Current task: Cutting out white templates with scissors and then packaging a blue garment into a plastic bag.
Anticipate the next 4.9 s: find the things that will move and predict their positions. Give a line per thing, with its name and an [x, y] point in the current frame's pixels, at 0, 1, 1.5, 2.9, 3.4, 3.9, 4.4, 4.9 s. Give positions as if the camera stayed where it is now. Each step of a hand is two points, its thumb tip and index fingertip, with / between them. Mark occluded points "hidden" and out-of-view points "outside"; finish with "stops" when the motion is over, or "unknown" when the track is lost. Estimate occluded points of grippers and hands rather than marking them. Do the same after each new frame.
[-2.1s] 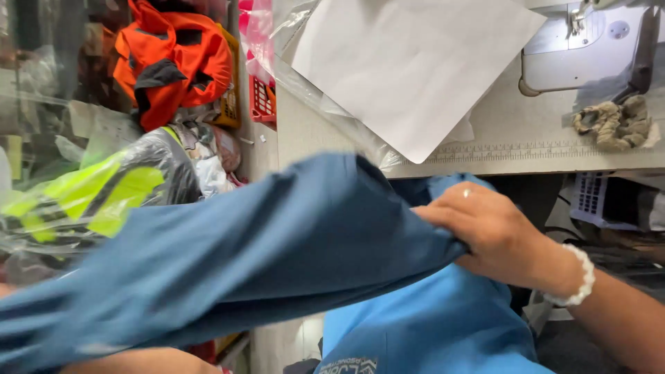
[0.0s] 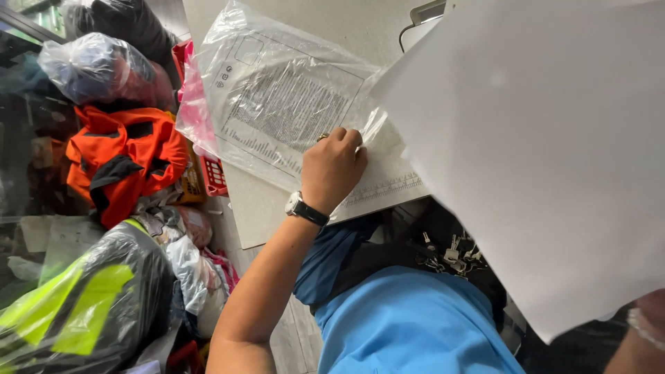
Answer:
white paper sheet with folded corner: hidden [424, 210] [401, 179] [303, 117] [276, 116] [260, 100] outside [368, 1]
clear plastic bag: [291, 104] [286, 92] [297, 106] [298, 123] [286, 121] [277, 97] outside [366, 11]
left hand: [365, 158]/[352, 140] [362, 122]/[355, 127] [377, 155]/[375, 148] [344, 191]/[333, 138] [357, 219]/[337, 140] [309, 181]/[282, 128] [388, 55]/[363, 18] [388, 115]/[372, 54]

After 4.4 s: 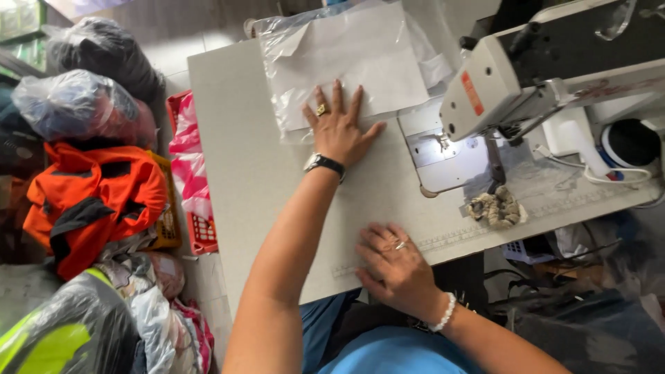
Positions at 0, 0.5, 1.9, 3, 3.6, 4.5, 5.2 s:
white paper sheet with folded corner: [348, 62] [363, 82] stops
clear plastic bag: [353, 64] [365, 92] stops
clear plastic bag: hidden hidden [305, 212] [302, 254] [285, 221] [284, 219] [293, 223]
folded black garment: hidden hidden [305, 214] [302, 254] [285, 221] [284, 219] [293, 223]
left hand: [381, 124]/[357, 89] [382, 179]/[369, 126] [239, 236]/[213, 201] [198, 225]/[195, 231] [370, 188]/[372, 176] [376, 243]/[368, 227] [328, 229]/[328, 213]
right hand: [354, 269]/[359, 246] [439, 312]/[436, 300] [406, 251]/[411, 238] [373, 277]/[372, 240] [367, 298]/[371, 293] [379, 232]/[377, 230] [398, 238]/[404, 242]

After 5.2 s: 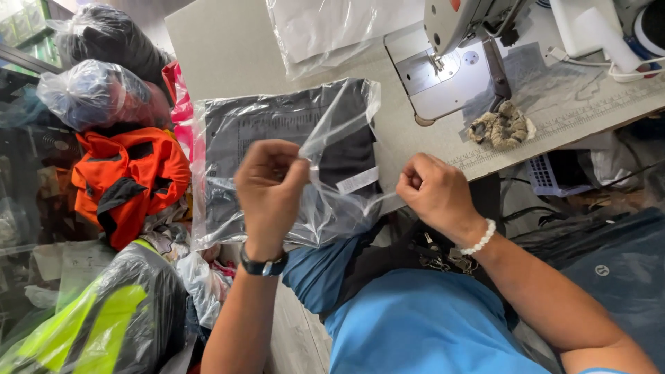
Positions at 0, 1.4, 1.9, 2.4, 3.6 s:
clear plastic bag: [286, 166] [330, 186] [289, 174] hidden hidden
folded black garment: [286, 166] [328, 189] hidden hidden [281, 171]
left hand: [317, 165]/[315, 149] [219, 145]/[217, 156] [161, 163]/[158, 171] [195, 135]/[183, 128] [176, 165]/[175, 158]

